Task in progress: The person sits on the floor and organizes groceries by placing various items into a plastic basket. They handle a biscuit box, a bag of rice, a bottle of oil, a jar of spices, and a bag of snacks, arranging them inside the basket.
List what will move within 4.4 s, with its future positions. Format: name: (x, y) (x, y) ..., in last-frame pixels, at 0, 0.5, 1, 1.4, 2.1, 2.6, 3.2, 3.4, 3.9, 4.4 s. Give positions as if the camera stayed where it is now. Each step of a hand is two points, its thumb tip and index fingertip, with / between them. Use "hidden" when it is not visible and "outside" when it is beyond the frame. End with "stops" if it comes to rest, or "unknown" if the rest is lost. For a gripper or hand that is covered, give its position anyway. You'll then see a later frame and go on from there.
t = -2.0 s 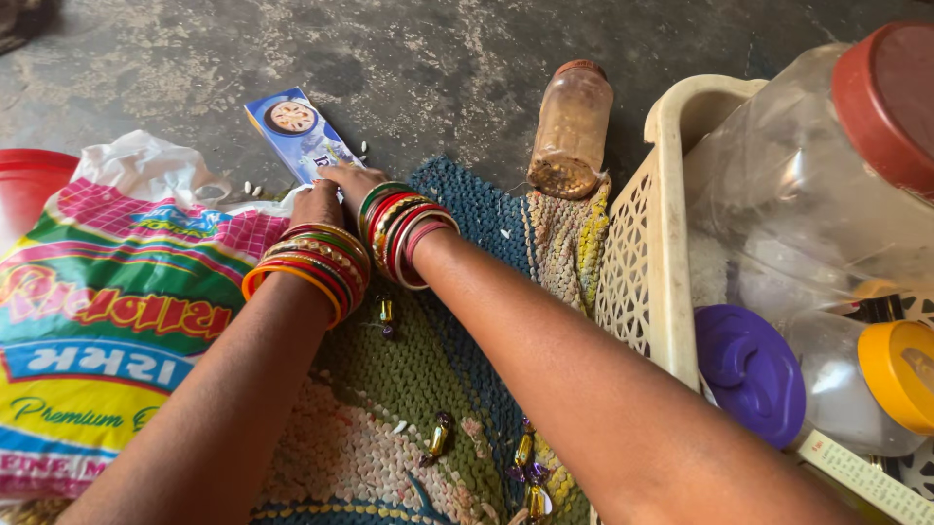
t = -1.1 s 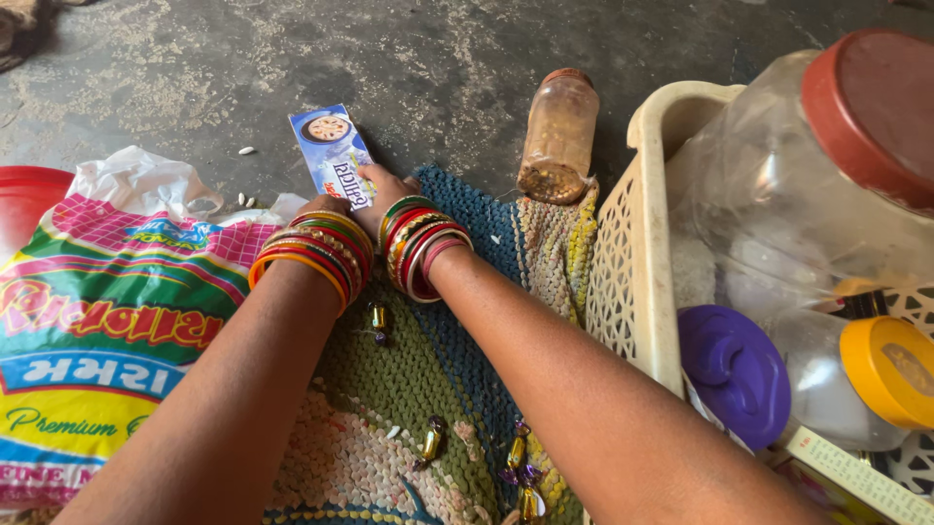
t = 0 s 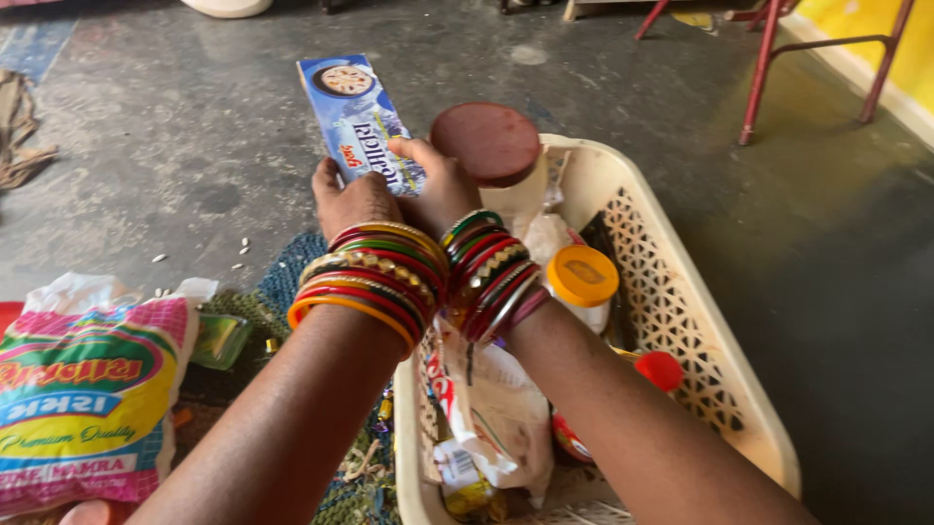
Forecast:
blue cardboard box: (360, 131) (541, 147) (595, 168) (582, 233) (602, 218) (602, 222) (621, 221) (623, 220) (611, 236) (611, 236)
left hand: (371, 180)/(327, 153) (551, 204)/(509, 165) (594, 218)/(556, 186) (582, 249)/(578, 256) (607, 229)/(594, 240) (591, 267)/(590, 260) (607, 292)/(605, 255) (607, 278)/(605, 240) (586, 207)/(583, 169) (392, 193)/(367, 154)
right hand: (374, 194)/(390, 139) (543, 217)/(559, 167) (589, 226)/(612, 188) (584, 266)/(596, 237) (595, 233)/(613, 214) (623, 245)/(618, 229) (616, 309)/(619, 253) (614, 286)/(619, 243) (572, 223)/(579, 200) (378, 206)/(370, 178)

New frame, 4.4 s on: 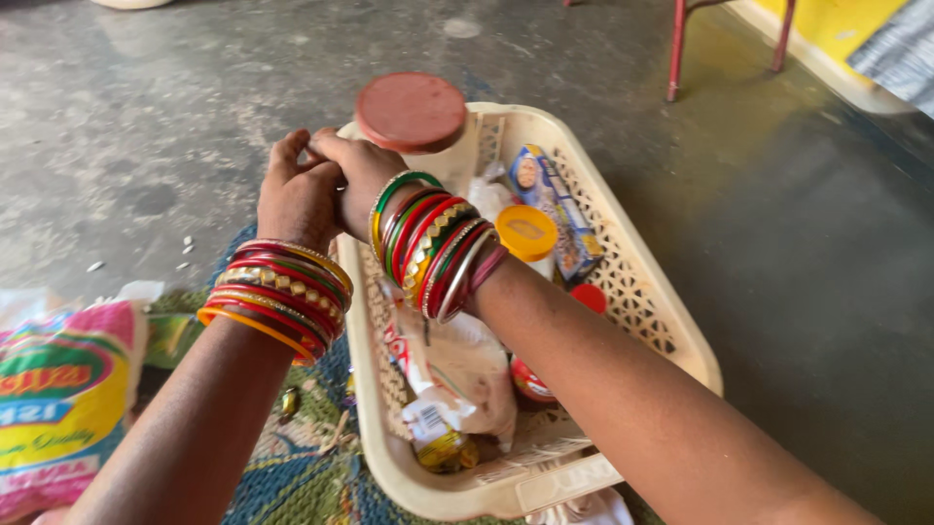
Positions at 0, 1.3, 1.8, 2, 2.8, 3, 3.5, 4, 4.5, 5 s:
colorful puffed rice bag: (61, 401) (61, 401) (61, 401) (61, 401) (136, 370) (135, 379) (144, 382) (152, 386) (133, 332) (159, 337)
left hand: (335, 166)/(307, 130) (164, 307)/(141, 302) (158, 322)/(130, 313) (138, 325)/(108, 315) (81, 358)/outside (67, 362)/outside (8, 336)/outside outside outside (7, 263)/outside
right hand: (321, 178)/(310, 151) (147, 321)/(135, 308) (144, 340)/(125, 320) (131, 340)/(115, 325) (103, 356)/(76, 299) (61, 373)/(61, 298) (40, 343)/(110, 273) (39, 330)/(80, 301) (18, 321)/(41, 295) (33, 296)/(84, 226)

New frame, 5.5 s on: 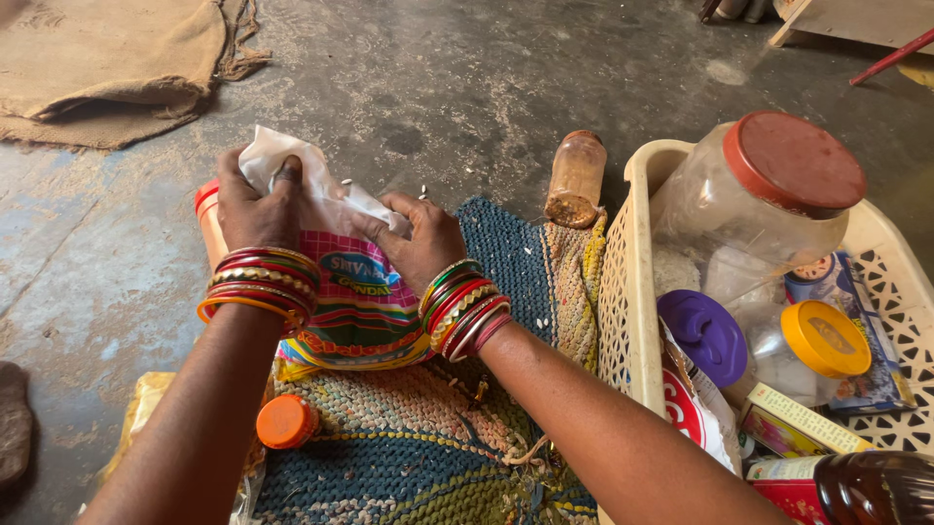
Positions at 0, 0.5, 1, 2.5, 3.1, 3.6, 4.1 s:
colorful puffed rice bag: (350, 270) (365, 292) (361, 308) (368, 322) (357, 320) (361, 323) (412, 279)
left hand: (295, 157)/(261, 138) (376, 222)/(348, 227) (357, 202)/(334, 188) (347, 222)/(324, 217) (308, 258)/(311, 258) (301, 284)/(297, 273) (322, 176)/(318, 188)
right hand: (352, 215)/(377, 200) (392, 169)/(398, 185) (378, 245)/(380, 232) (365, 268)/(395, 266) (387, 360)/(380, 266) (391, 354)/(391, 267) (420, 310)/(451, 207)

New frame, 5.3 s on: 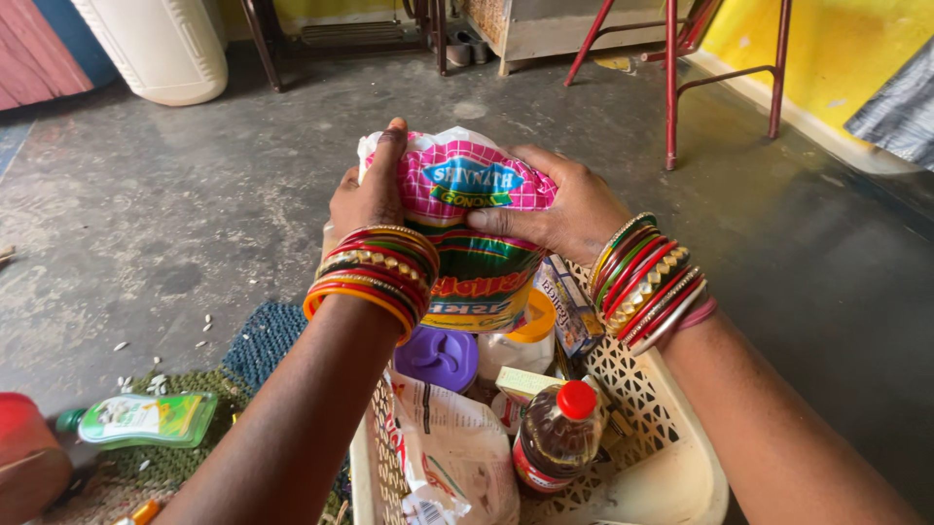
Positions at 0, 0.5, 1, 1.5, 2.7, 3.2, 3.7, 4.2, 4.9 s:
colorful puffed rice bag: (467, 233) (543, 194) (619, 242) (626, 329) (602, 344) (614, 344) (617, 355) (581, 380) (591, 392)
left hand: (393, 122)/(401, 155) (471, 86)/(473, 130) (579, 118)/(589, 153) (636, 217)/(635, 230) (654, 247)/(643, 267) (626, 229)/(630, 277) (582, 290)/(579, 327) (610, 239)/(617, 265) (639, 323)/(657, 301)
right hand: (476, 222)/(488, 165) (571, 161)/(567, 121) (646, 202)/(676, 172) (651, 303)/(703, 229) (651, 341)/(685, 250) (661, 343)/(693, 260) (679, 316)/(699, 272) (636, 346)/(663, 299) (618, 352)/(659, 295)

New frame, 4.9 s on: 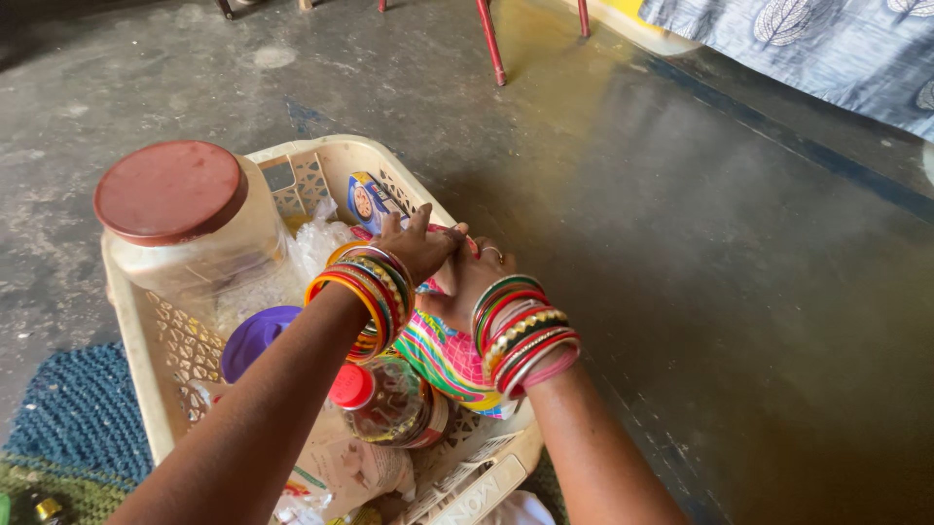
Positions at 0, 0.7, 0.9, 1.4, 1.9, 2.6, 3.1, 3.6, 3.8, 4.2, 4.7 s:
colorful puffed rice bag: (445, 335) (507, 302) stops
left hand: (448, 261)/(464, 233) (234, 227)/(240, 210) (71, 255)/(91, 241) outside outside outside outside outside outside outside outside
right hand: (417, 299)/(449, 229) (241, 282)/(181, 202) (39, 317)/outside outside outside outside outside outside outside outside outside

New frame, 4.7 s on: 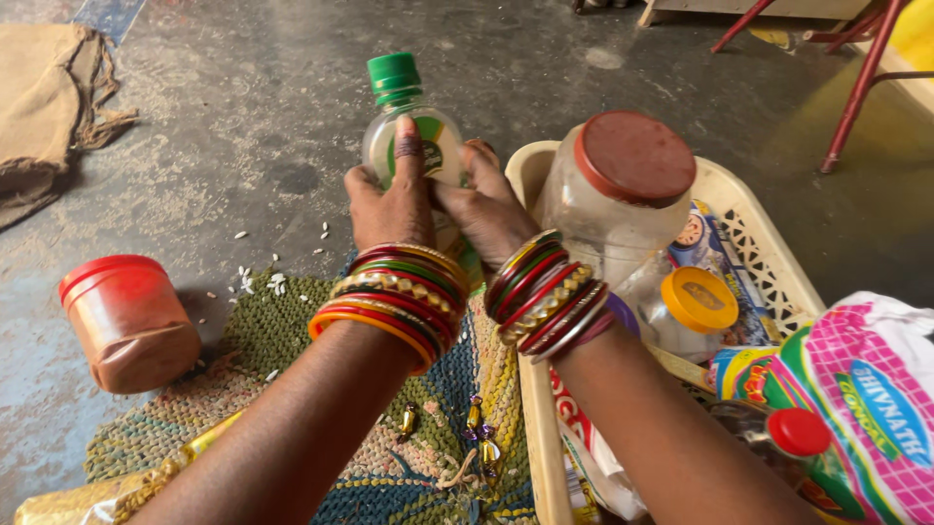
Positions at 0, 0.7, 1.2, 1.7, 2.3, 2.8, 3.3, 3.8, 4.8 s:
green-capped hair oil bottle: (416, 163) (557, 188) (539, 168) (546, 184) (613, 208) (627, 225) (670, 233) (692, 230) (706, 235)
left hand: (410, 122)/(385, 164) (584, 169)/(538, 154) (569, 164)/(533, 146) (558, 158)/(552, 160) (606, 175)/(617, 161) (660, 186)/(646, 178) (701, 197)/(687, 186) (759, 211)/(732, 195) (755, 222)/(728, 200)
right hand: (423, 172)/(421, 149) (573, 195)/(602, 133) (573, 183)/(603, 118) (614, 147)/(601, 126) (645, 174)/(667, 174) (646, 204)/(688, 185) (692, 203)/(728, 192) (727, 210)/(750, 203) (753, 221)/(753, 217)

